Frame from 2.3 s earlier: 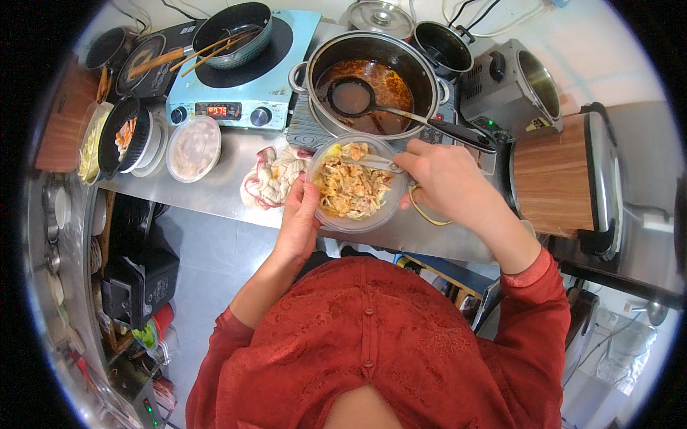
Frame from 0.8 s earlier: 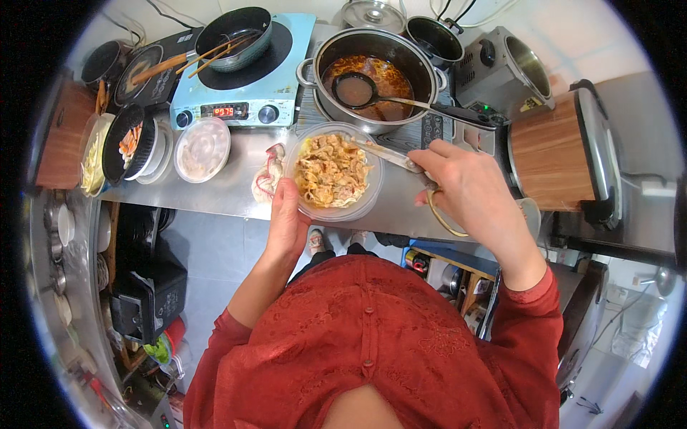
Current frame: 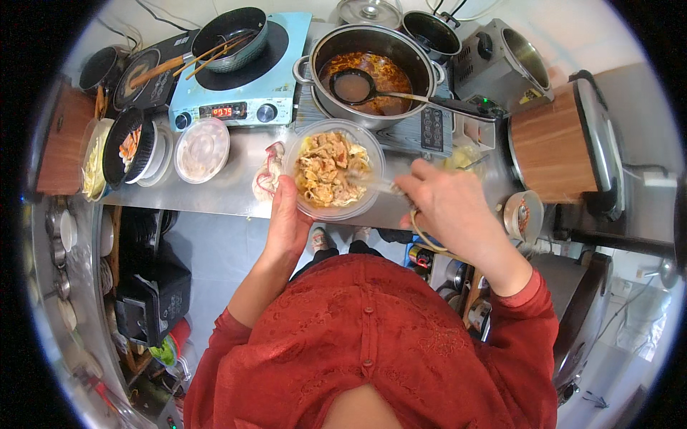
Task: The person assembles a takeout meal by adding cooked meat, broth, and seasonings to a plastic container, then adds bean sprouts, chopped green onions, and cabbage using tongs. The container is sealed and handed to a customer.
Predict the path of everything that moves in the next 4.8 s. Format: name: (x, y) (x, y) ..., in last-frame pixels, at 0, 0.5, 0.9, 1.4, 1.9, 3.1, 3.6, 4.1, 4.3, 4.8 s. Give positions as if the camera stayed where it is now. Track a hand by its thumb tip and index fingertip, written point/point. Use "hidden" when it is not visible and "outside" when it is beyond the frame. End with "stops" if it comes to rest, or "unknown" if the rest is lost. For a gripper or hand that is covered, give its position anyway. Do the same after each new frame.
clear plastic container of meat and vegetables: (334, 171) (338, 175) (340, 176) (341, 176) (343, 173) (334, 167) (291, 173) (283, 169) (280, 175) (286, 189)
gold-handled kitchen scissors: (399, 191) (416, 167) (400, 177) (410, 171) (405, 166) (404, 174) (411, 193) (424, 188) stops
black ladle with steel shaft: (409, 97) (409, 97) (409, 97) (409, 97) (409, 97) (409, 97) (409, 97) (405, 89) (389, 92) (389, 92)
left hand: (277, 176)/(301, 156) (282, 171)/(309, 157) (283, 172)/(309, 160) (286, 170)/(310, 159) (286, 168)/(312, 157) (279, 165)/(304, 151) (240, 176)/(275, 165) (230, 182)/(266, 163) (233, 191)/(264, 170) (244, 211)/(266, 191)
right hand: (418, 217)/(414, 183) (419, 188)/(415, 184) (429, 185)/(427, 175) (420, 187)/(413, 167) (433, 176)/(426, 160) (427, 195)/(423, 172) (416, 209)/(416, 185) (437, 92)/(437, 86) (451, 128)/(451, 110) (492, 113)/(482, 118)

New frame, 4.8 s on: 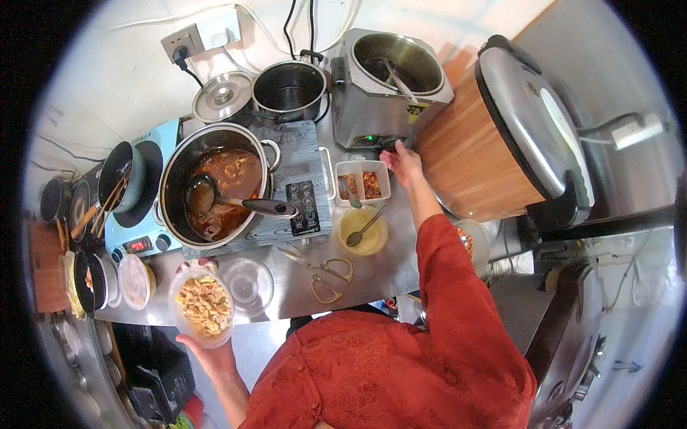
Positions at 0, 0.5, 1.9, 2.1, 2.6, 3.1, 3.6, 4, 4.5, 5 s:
clear plastic container of meat and vegetables: (204, 307) (197, 304) (203, 305) (202, 303) (200, 300) (199, 297) (195, 301) (198, 289) (200, 277) (195, 289)
black ladle with steel shaft: (236, 202) (236, 202) (256, 184) (253, 205) (256, 200) (249, 189) (259, 210) (267, 194) (264, 204) (214, 298)
right hand: (397, 139)/(391, 147) (384, 162)/(393, 146) (293, 202)/(280, 188) (288, 210)/(278, 199) (301, 185)/(291, 181) (278, 213)/(262, 201) (299, 189)/(290, 187) (314, 177)/(305, 172) (345, 179)/(331, 170) (279, 298)/(269, 268)

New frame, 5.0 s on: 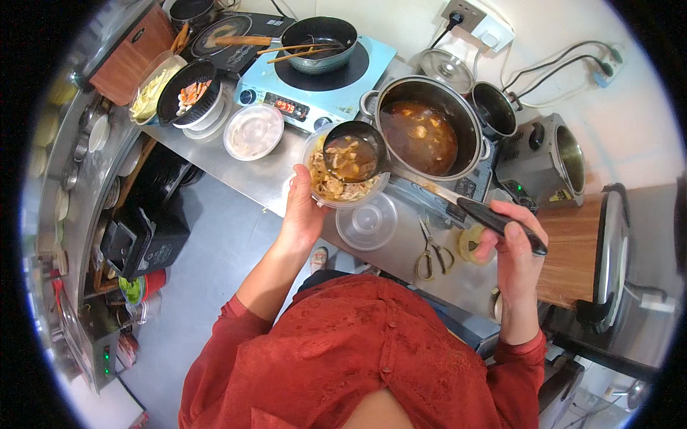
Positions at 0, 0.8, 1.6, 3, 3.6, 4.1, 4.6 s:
clear plastic container of meat and vegetables: (341, 174) (334, 162) (333, 165) (333, 167) (339, 167) (350, 168) (347, 170)
black ladle with steel shaft: (432, 188) (437, 185) (451, 168) (461, 165) (485, 162) (463, 157) (411, 178)
left hand: (295, 166)/(325, 158) (283, 163)/(312, 157) (283, 169)/(308, 159) (279, 166)/(312, 160) (287, 166)/(319, 159) (296, 166)/(324, 161) (293, 167)/(324, 162)
right hand: (511, 224)/(494, 204) (488, 270)/(490, 244) (508, 252)/(509, 230) (488, 189)/(485, 180) (527, 186)/(519, 177) (542, 194)/(526, 182) (448, 259)/(450, 242)

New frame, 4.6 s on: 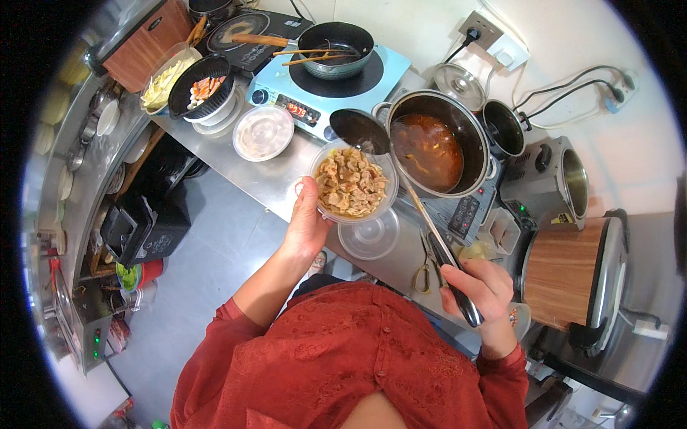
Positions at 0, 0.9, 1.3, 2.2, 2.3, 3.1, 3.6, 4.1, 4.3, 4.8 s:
black ladle with steel shaft: (416, 202) (461, 187) (478, 172) (452, 190) (445, 192) (466, 193) (476, 174) (477, 169) (477, 170) (452, 186)
right hand: (445, 283)/(449, 268) (476, 228)/(479, 213) (498, 201)/(497, 190) (519, 233)/(509, 214) (511, 242)/(503, 220) (534, 242)/(520, 225) (487, 213)/(491, 196) (497, 199)/(497, 188) (514, 198)/(510, 188) (523, 233)/(512, 214)

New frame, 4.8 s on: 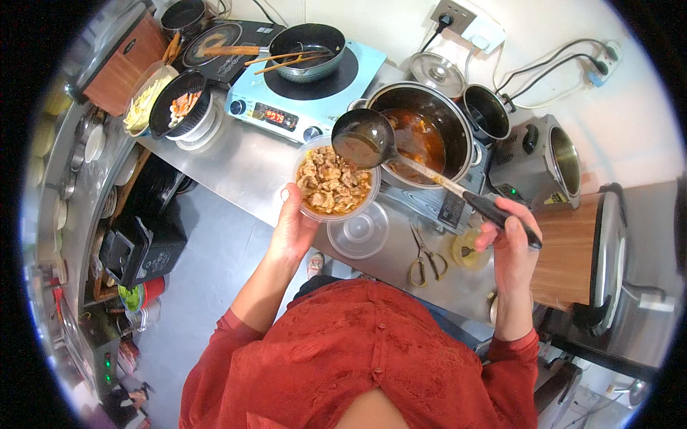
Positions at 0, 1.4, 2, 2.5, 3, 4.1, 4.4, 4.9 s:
clear plastic container of meat and vegetables: (335, 179) (346, 205) (369, 225) (384, 227) (383, 215) (380, 220) (377, 220) (373, 211)
gold-handled kitchen scissors: (423, 256) (425, 250) (423, 232) (438, 198) (439, 223) (422, 228) (443, 212) (429, 243)
black ladle with steel shaft: (435, 177) (451, 165) stops
left hand: (288, 183)/(312, 173) (294, 203)/(324, 190) (321, 207)/(348, 203) (338, 209)/(362, 208) (333, 204)/(355, 196) (330, 209)/(357, 203) (326, 208)/(352, 200) (319, 200)/(347, 193)
right hand: (511, 219)/(499, 200) (424, 270)/(421, 247) (450, 257)/(436, 228) (467, 213)/(447, 187) (467, 238)/(442, 212) (448, 247)/(428, 219) (463, 232)/(450, 207) (453, 259)/(434, 232)

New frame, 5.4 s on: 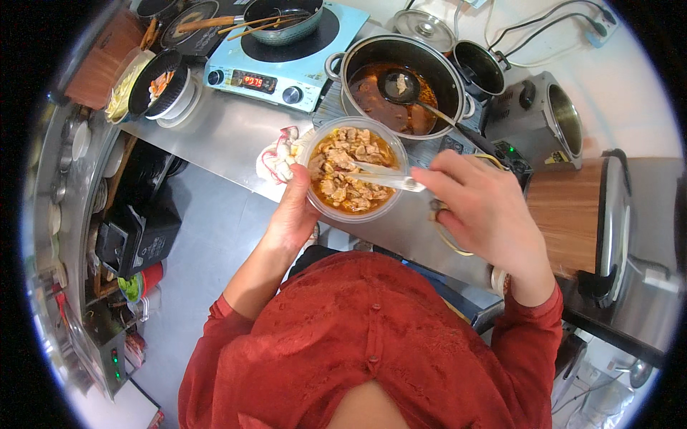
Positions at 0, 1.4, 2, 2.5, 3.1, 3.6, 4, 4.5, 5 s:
clear plastic container of meat and vegetables: (353, 169) (344, 167) (344, 176) (350, 185) (329, 177) (330, 174) (332, 172) (333, 176) (366, 198)
gold-handled kitchen scissors: (414, 184) (432, 191) (455, 232) (419, 237) stops
black ladle with steel shaft: (441, 116) (441, 116) (441, 116) (441, 116) (453, 126) (463, 124) (469, 138) (458, 178) (457, 114)
left hand: (292, 163)/(325, 154) (275, 161)/(312, 144) (283, 163)/(322, 156) (287, 168)/(329, 166) (259, 178)/(302, 162) (258, 179)/(302, 160) (265, 177)/(301, 153) (264, 185)/(304, 159) (324, 235)/(333, 199)
right hand: (445, 209)/(420, 176) (463, 219)/(443, 185) (459, 265)/(461, 232) (430, 220)/(449, 196) (467, 175)/(468, 153) (483, 156)/(484, 140) (541, 187)/(527, 165) (536, 253)/(528, 218) (468, 126)/(460, 113)

